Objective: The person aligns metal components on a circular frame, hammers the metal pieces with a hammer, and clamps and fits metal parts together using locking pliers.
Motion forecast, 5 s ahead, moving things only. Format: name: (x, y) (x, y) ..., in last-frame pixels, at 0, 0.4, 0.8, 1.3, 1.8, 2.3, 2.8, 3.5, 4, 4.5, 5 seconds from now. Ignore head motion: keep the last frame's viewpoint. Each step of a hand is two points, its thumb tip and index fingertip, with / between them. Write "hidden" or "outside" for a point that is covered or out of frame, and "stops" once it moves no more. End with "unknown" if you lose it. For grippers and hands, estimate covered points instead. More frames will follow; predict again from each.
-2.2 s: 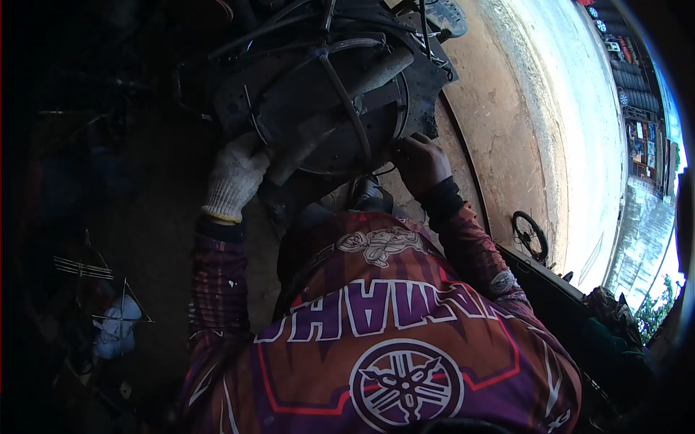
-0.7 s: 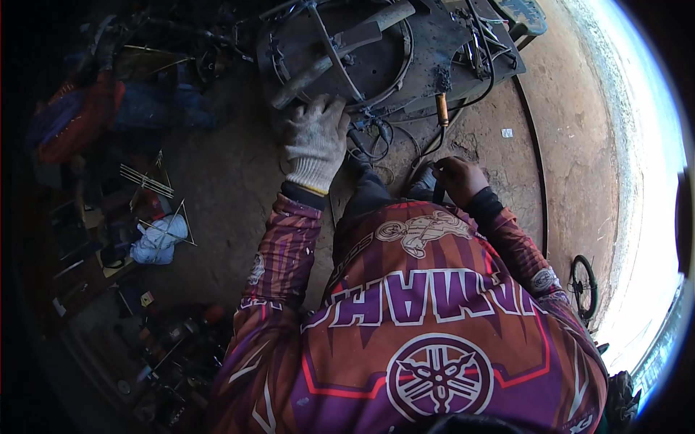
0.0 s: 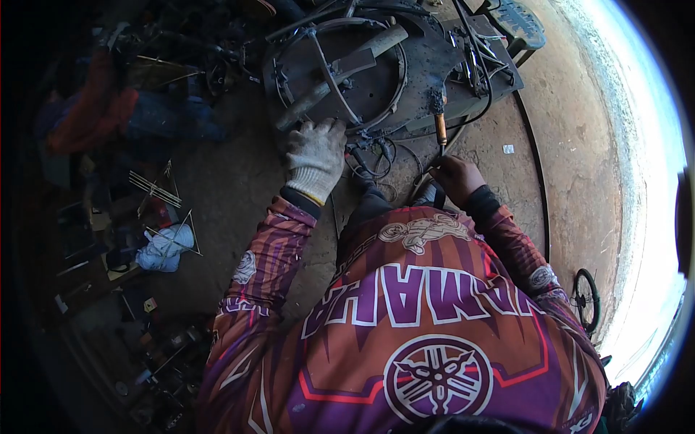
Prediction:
left hand: (340, 139)/(338, 126) (338, 131)/(337, 124) (338, 129)/(338, 123) (336, 131)/(336, 128) (339, 132)/(337, 129) (335, 134)/(337, 126) (332, 138)/(336, 126) (337, 134)/(335, 124) (331, 138)/(330, 124) (324, 130)/(323, 119) (334, 134)/(332, 125)
right hand: (434, 173)/(437, 168) (435, 174)/(437, 168) (377, 154)/(367, 133) (382, 139)/(383, 123) (424, 188)/(431, 182) (379, 154)/(381, 141) (367, 150)/(368, 134) (389, 31)/(400, 29) (393, 18)/(400, 11) (388, 14)/(394, 9) outside

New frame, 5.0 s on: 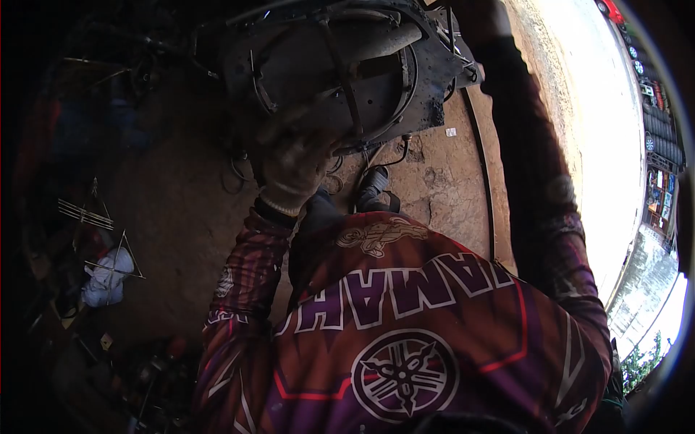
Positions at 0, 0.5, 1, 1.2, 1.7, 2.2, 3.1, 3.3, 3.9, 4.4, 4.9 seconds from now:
small metal hammer: hidden (443, 141) (383, 145) (362, 143) (449, 88) (464, 110) (483, 143) (489, 152) (489, 165) (479, 172) (491, 158)
black-handled screwdriver: hidden hidden hidden hidden hidden hidden (368, 12) outside (477, 192) (486, 157) (490, 141)
left hand: (332, 143)/(334, 133) (333, 141)/(337, 131) (324, 140)/(332, 129) (324, 140)/(336, 129) (327, 140)/(329, 130) (333, 145)/(332, 135) (360, 19)/(361, 1) outside (464, 187)/(478, 173) (474, 163)/(487, 142) (466, 141)/(479, 124)
right hand: outside (442, 160)/(435, 165) (399, 154)/(399, 142) (391, 143)/(385, 131) (457, 111)/(459, 101) outside (474, 155)/(465, 152) (477, 164)/(468, 159) (480, 178)/(474, 175) (472, 180)/(467, 176) (485, 160)/(480, 154)

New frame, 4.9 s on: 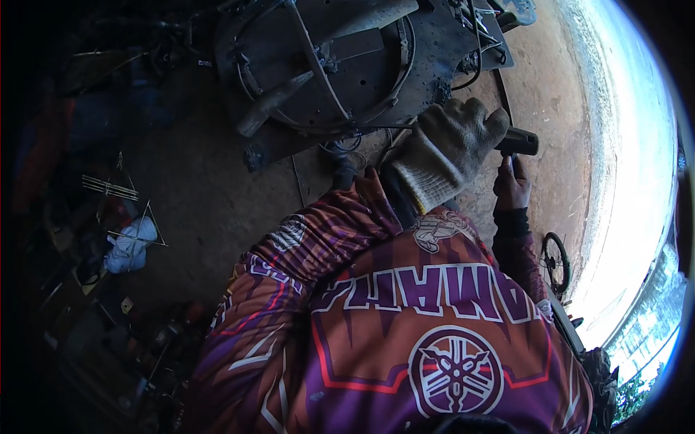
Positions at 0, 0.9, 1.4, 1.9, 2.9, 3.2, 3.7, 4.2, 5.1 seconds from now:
small metal hammer: (514, 155) (522, 131) (528, 130) (528, 122) (524, 141) (528, 147) (521, 136) (520, 131) (526, 140)
black-handled screwdriver: (506, 139) (500, 110) (477, 111) (500, 129) (486, 143) (511, 169) (502, 99) (495, 93) (520, 120)
left hand: (478, 136)/(493, 117) (484, 121)/(489, 93) (457, 119)/(461, 99) (481, 137)/(490, 115) (463, 152)/(474, 128) (490, 176)/(501, 152) (483, 112)/(484, 90) (475, 108)/(472, 87) (500, 133)/(502, 110)
right hand: (506, 157)/(501, 149) (512, 145)/(505, 138) (518, 145)/(510, 139) (517, 147)/(511, 140) (512, 163)/(508, 154) (514, 169)/(509, 165) (513, 154)/(505, 148) stops

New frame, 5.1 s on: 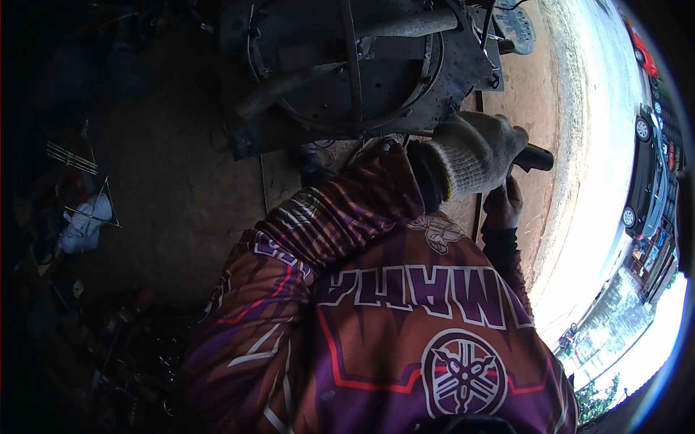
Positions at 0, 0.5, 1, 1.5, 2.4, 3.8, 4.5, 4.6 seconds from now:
small metal hammer: (515, 167) (512, 163) (517, 154) (527, 165) (517, 163) (205, 40) outside outside
black-handled screwdriver: (523, 154) (468, 169) (478, 187) (468, 185) (461, 185) hidden hidden hidden
left hand: (504, 163)/(509, 141) (444, 176)/(452, 154) (459, 195)/(478, 168) (386, 167)/(380, 140) (359, 171)/(364, 141) outside outside outside
right hand: (501, 178)/(496, 169) (497, 182)/(493, 174) (497, 185)/(493, 174) (508, 188)/(508, 178) (499, 186)/(499, 176) (239, 146)/(252, 75) (424, 173)/(427, 155) (416, 184)/(421, 170)

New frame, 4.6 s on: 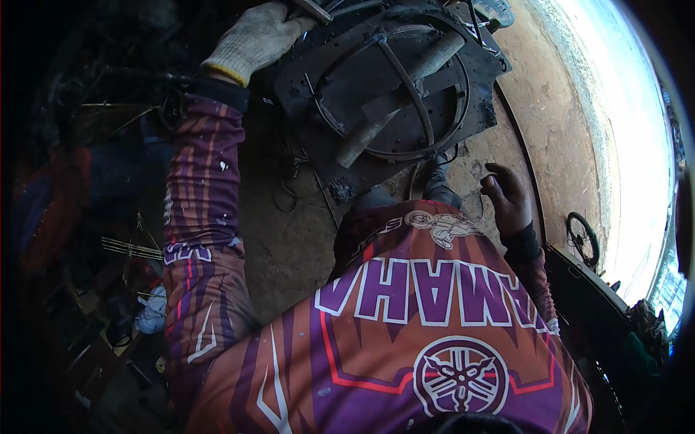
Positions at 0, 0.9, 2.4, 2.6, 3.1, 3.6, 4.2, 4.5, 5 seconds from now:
small metal hammer: (311, 10) (330, 24) stops
left hand: (311, 26)/(288, 21) (319, 33)/(315, 16) (338, 125)/(331, 132) (335, 128)/(337, 134) (334, 130)/(336, 134) (435, 162)/(429, 151) (331, 128)/(328, 132) (334, 128)/(338, 133) (334, 128)/(336, 131)
right hand: (487, 179)/(486, 167) (482, 193)/(484, 183) (461, 84)/(468, 74) (457, 89)/(462, 76) (453, 95)/(462, 85) (455, 94)/(462, 86) (458, 88)/(459, 74) (458, 83)/(460, 80) (454, 79)/(458, 76)

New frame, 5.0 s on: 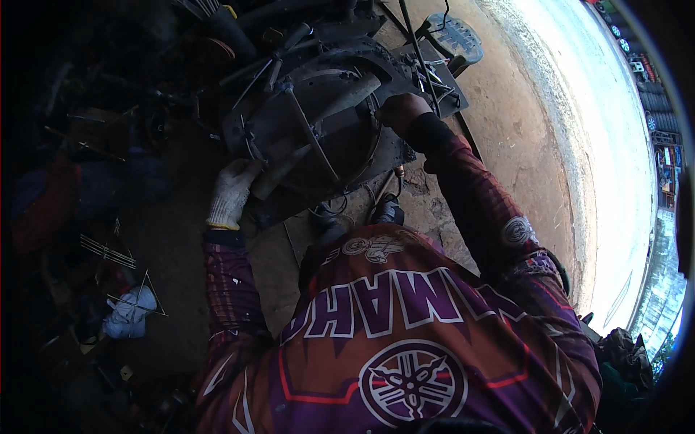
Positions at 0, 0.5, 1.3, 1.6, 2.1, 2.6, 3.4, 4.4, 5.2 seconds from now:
locking C-clamp pliers: (439, 80) (439, 80) (439, 80) (439, 80) (439, 80) (439, 80) (439, 80) (425, 75) (424, 70)
left hand: (257, 164)/(261, 166) (242, 160)/(236, 158) (338, 210)/(319, 184) (337, 204)/(317, 180) (337, 197)/(324, 183) (340, 194)/(327, 177) (336, 191)/(319, 172) (325, 203)/(307, 182) (324, 202)/(310, 178)
right hand: (375, 116)/(384, 113) (372, 116)/(381, 117) (398, 171)/(397, 160) (411, 174)/(409, 164) (399, 91)/(401, 85) (441, 169)/(445, 172) (445, 87)/(446, 90) (439, 91)/(438, 90) (438, 86)/(435, 78)

